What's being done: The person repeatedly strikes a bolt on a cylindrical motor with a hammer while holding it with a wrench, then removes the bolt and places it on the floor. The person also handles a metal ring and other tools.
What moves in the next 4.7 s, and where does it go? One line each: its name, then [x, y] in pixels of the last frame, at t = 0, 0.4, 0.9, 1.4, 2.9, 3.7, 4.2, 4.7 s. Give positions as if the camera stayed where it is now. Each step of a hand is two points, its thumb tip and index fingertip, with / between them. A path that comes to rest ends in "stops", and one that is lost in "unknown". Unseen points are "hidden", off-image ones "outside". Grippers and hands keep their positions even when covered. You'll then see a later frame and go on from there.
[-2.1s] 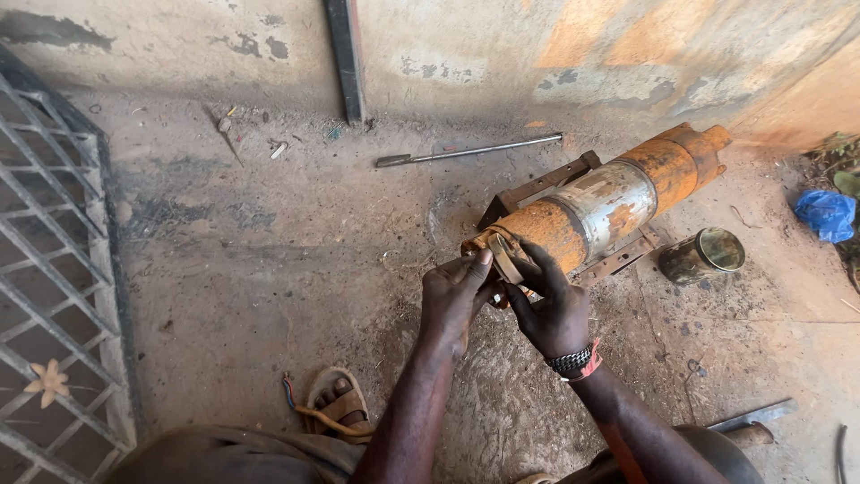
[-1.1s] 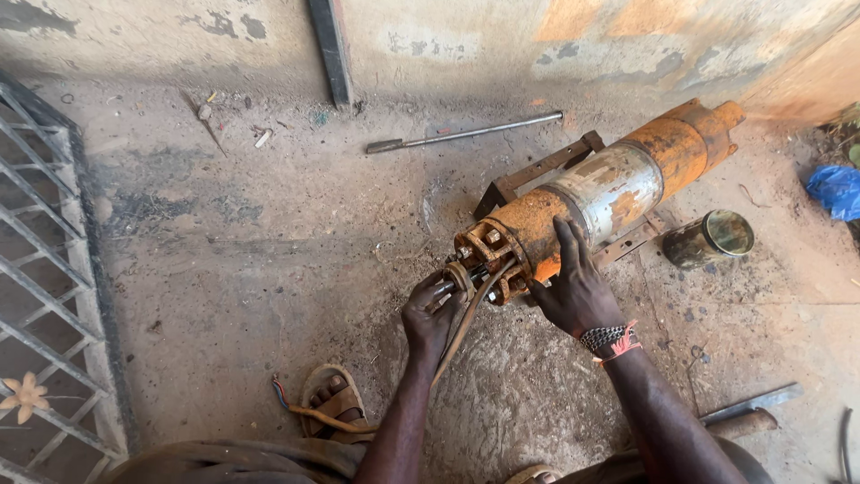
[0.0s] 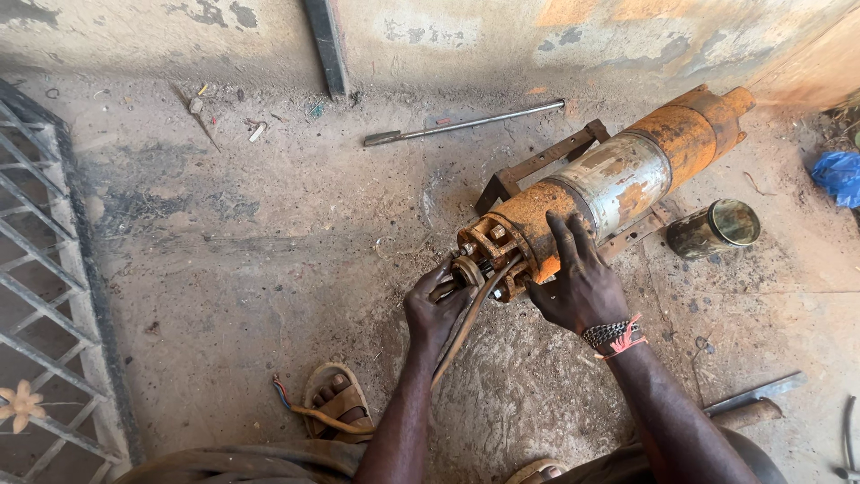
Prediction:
left hand: [469, 291]/[450, 262] [476, 295]/[456, 269] [480, 282]/[460, 261] [482, 274]/[465, 266] [451, 285]/[463, 297] [440, 290]/[455, 286] [456, 285]/[464, 293] [449, 284]/[458, 288]
right hand: [528, 290]/[557, 215] [529, 293]/[560, 218] [525, 290]/[552, 216] [524, 296]/[547, 217] [528, 311]/[525, 239] [524, 309]/[519, 233] [525, 304]/[516, 235] [527, 301]/[521, 232]

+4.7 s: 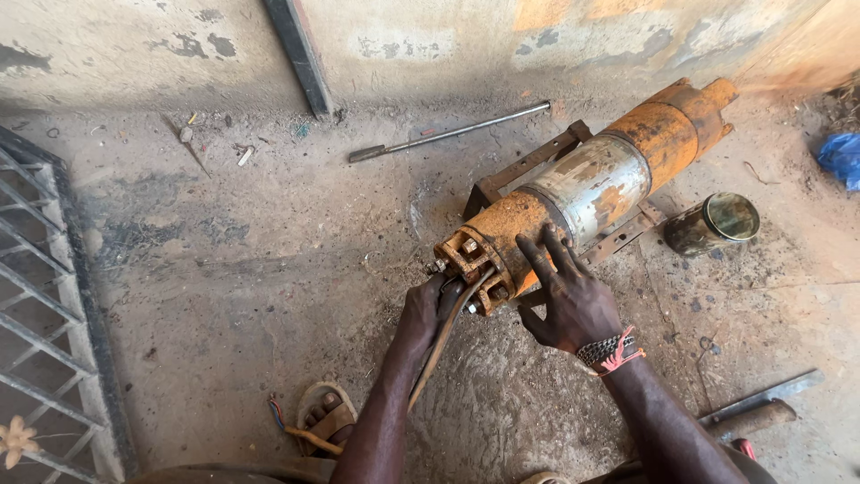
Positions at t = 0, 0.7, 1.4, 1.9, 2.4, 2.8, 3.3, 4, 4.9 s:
long steel socket wrench: [450, 133] [450, 133] [450, 133] [450, 133] [450, 133] [450, 133] [450, 133] [478, 59] outside
brown motor cable: [430, 363] [430, 363] [430, 363] [430, 363] [408, 385] [371, 288] [240, 379] stops
left hand: [444, 282]/[455, 287] [452, 287]/[458, 287] [354, 262]/[431, 244] [399, 303]/[437, 281] [453, 321]/[433, 320] [362, 321]/[358, 314] [376, 196]/[371, 173] [353, 117]/[350, 114] outside
right hand: [520, 307]/[520, 234] [524, 305]/[524, 238] [533, 317]/[514, 262] [431, 477]/[435, 370] [519, 273]/[522, 274] [448, 377]/[436, 309] [523, 206]/[531, 179] [500, 240]/[495, 210] outside

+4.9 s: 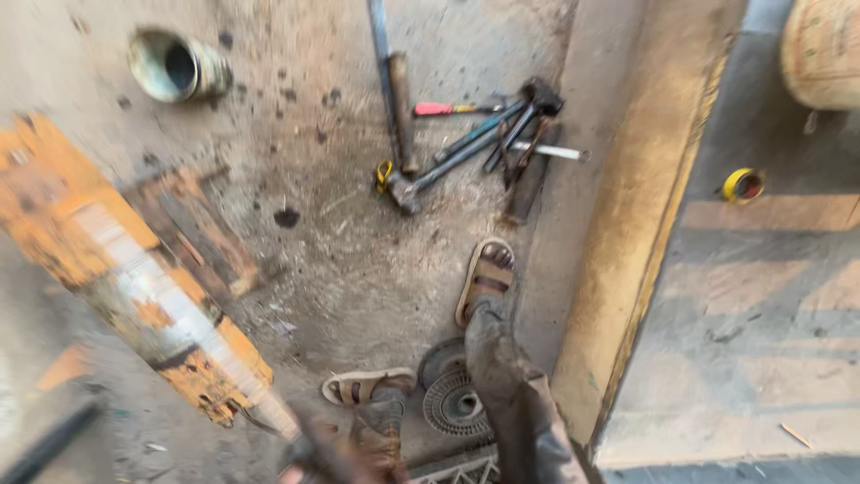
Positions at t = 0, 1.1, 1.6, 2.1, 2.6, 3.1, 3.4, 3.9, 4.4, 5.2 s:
long steel socket wrench: [188, 320] outside outside outside outside outside outside outside outside outside
pliers with pale handles: [521, 152] [549, 97] [457, 138] [447, 129] [453, 126] [438, 130] [435, 127] [426, 109] [433, 87] [430, 93]
silver ring spanner: [548, 151] [548, 151] [548, 151] [484, 210] [392, 225] [382, 228] [384, 229] [384, 224] [391, 206] hidden
red and yellow screwdriver: [454, 109] [454, 109] [454, 109] [454, 109] [454, 109] [454, 109] [454, 109] [445, 143] [417, 246] hidden
teal steel chisel: [477, 132] [477, 132] [477, 132] [477, 132] [477, 132] [477, 132] [492, 113] [492, 124] [429, 210] [399, 218]
left hand: [382, 391]/[377, 365] [461, 137]/[456, 121] [436, 156]/[442, 160] [439, 159]/[441, 166] [445, 159]/[443, 163] [444, 167]/[434, 165] [443, 164]/[430, 162] [439, 148]/[427, 150] [439, 138]/[425, 126] [433, 133]/[424, 127]
right hand: [336, 397]/[319, 345] [519, 136]/[511, 146] [518, 113]/[537, 98] [510, 184]/[512, 168] [468, 209]/[471, 204] [475, 100]/[505, 82] [468, 75]/[517, 88] [474, 98]/[511, 106] [470, 153]/[473, 147] [472, 3]/outside

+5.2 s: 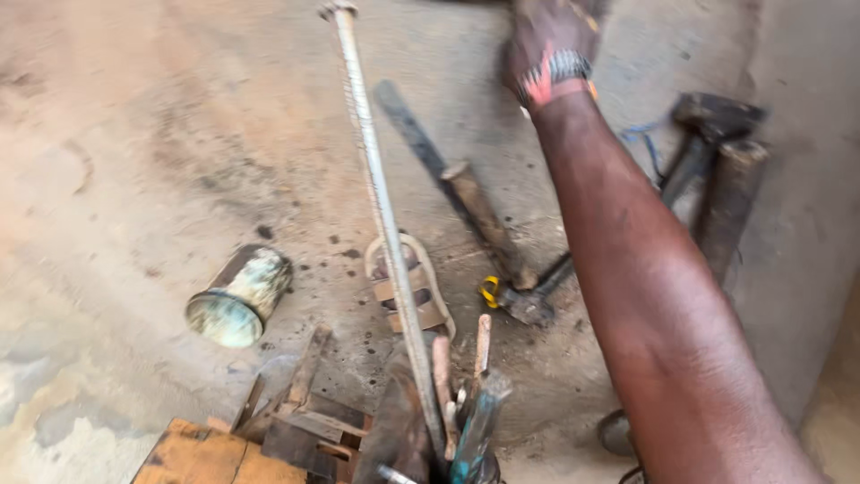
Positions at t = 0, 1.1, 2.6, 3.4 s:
long steel socket wrench: [387, 229] [368, 266] [391, 220] [422, 198]
pliers with pale handles: [461, 374] [429, 379] [468, 360] [489, 339]
teal steel chisel: [480, 428] [426, 387] [482, 419] [499, 385]
dark T-handle socket wrench: [531, 13] [455, 438] [505, 452] hidden
flat metal file: [423, 151] [423, 151] [458, 296] [481, 290]
short rusty pipe: [488, 225] [488, 225] [488, 225] [481, 423]
left hand: [483, 435]/[473, 375] [426, 475]/[442, 405] [498, 466]/[491, 413] [473, 462]/[462, 381]
right hand: [508, 49]/outside [553, 368]/[557, 328] [590, 343]/[582, 364] outside/[527, 462]

